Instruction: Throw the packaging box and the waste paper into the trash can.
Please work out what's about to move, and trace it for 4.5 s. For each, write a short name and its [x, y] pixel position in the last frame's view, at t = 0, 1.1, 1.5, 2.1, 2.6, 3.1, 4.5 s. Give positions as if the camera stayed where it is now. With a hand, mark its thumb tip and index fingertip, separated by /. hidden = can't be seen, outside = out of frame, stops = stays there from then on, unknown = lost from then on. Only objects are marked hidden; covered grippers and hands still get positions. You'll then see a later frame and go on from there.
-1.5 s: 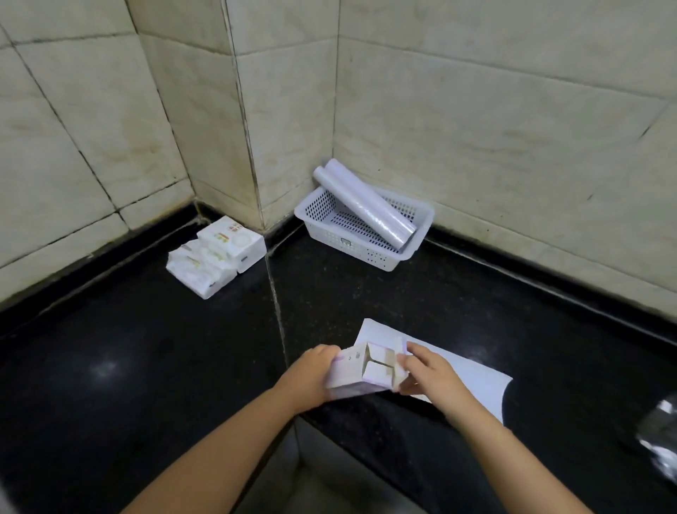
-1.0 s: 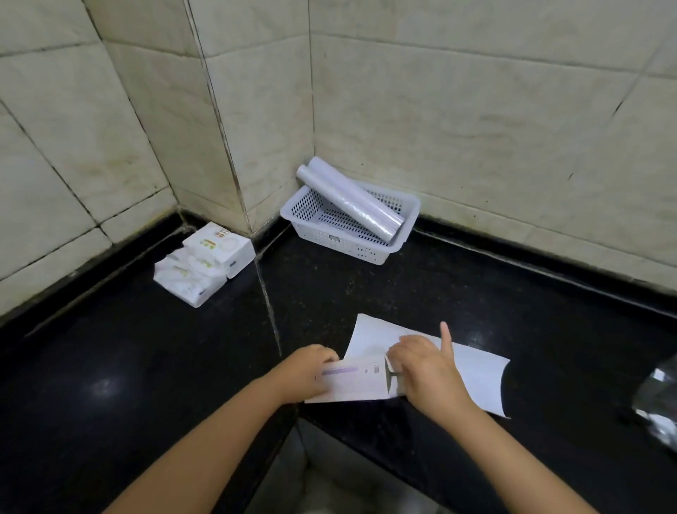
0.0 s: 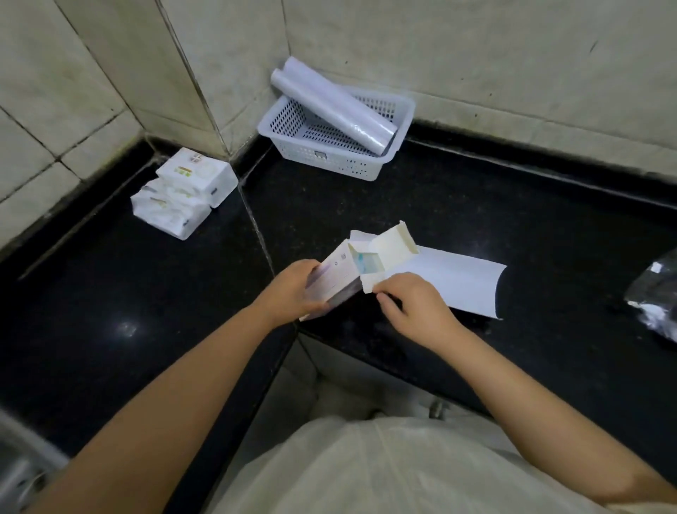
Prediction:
white and purple packaging box: [336, 279] [334, 287] [333, 288] [341, 287] [338, 287] [352, 291] [302, 284]
bundle of translucent plastic bags: [366, 263] [371, 279] [369, 282] [372, 281] [386, 272] [397, 297] [345, 216]
left hand: [331, 301]/[322, 269] [328, 311]/[328, 270] [324, 307]/[332, 274] [329, 303]/[339, 276] [328, 305]/[335, 277] [334, 308]/[347, 283] [306, 263]/[352, 241]
right hand: [384, 292]/[374, 292] [386, 270]/[373, 257] [373, 282]/[344, 253] [380, 278]/[376, 274] [418, 294]/[411, 284] [418, 328]/[390, 286] [383, 213]/[353, 192]

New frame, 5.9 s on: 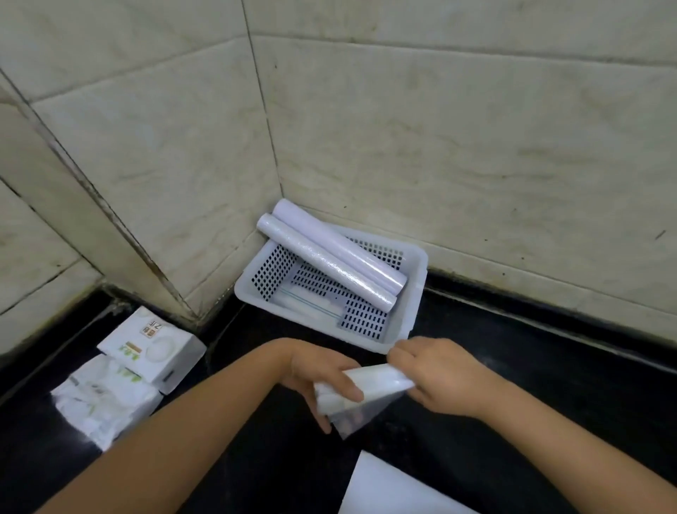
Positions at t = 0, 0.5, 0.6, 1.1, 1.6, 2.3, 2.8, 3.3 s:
bundle of translucent plastic bags: [363, 390] [358, 357] [354, 340] [372, 296] [344, 311] [333, 320] [336, 320] hidden
folded zip bags with blue stripe: [310, 304] [310, 304] [310, 304] [323, 312] [299, 301] [314, 313] [297, 302] [316, 330]
left hand: [360, 399]/[380, 392] [329, 373]/[345, 344] [329, 349]/[336, 324] [306, 306]/[317, 300] [285, 287]/[281, 289] [299, 299]/[308, 296] [319, 323]/[334, 299] outside
right hand: [399, 385]/[393, 371] [381, 365]/[368, 347] [381, 349]/[374, 337] [401, 314]/[392, 292] [371, 321]/[367, 312] [332, 327]/[331, 309] [352, 323]/[343, 309] [466, 498]/[454, 473]

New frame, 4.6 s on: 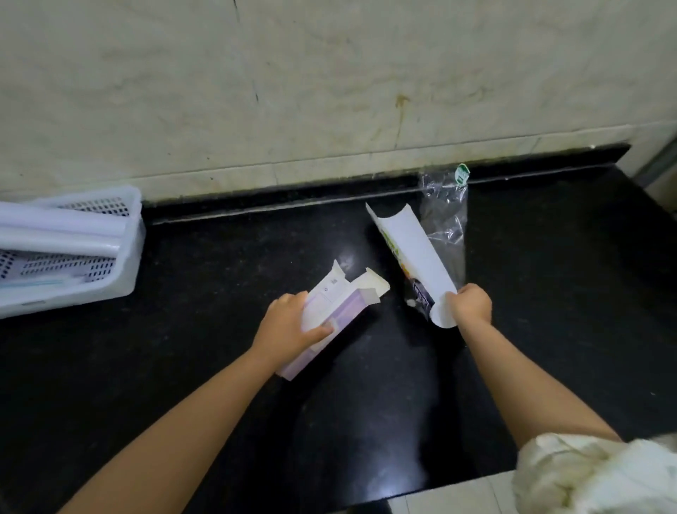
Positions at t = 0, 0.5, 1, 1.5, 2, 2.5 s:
white and purple packaging box: [323, 321] [467, 331] outside hidden outside outside
white paper sheet: [415, 265] [577, 337] outside hidden outside outside
clear plastic wrapper with green sticker: [444, 225] [614, 324] hidden hidden hidden outside
left hand: [332, 322]/[305, 318] [477, 345]/[466, 304] outside unknown
right hand: [451, 298]/[455, 300] [649, 395]/[644, 388] unknown

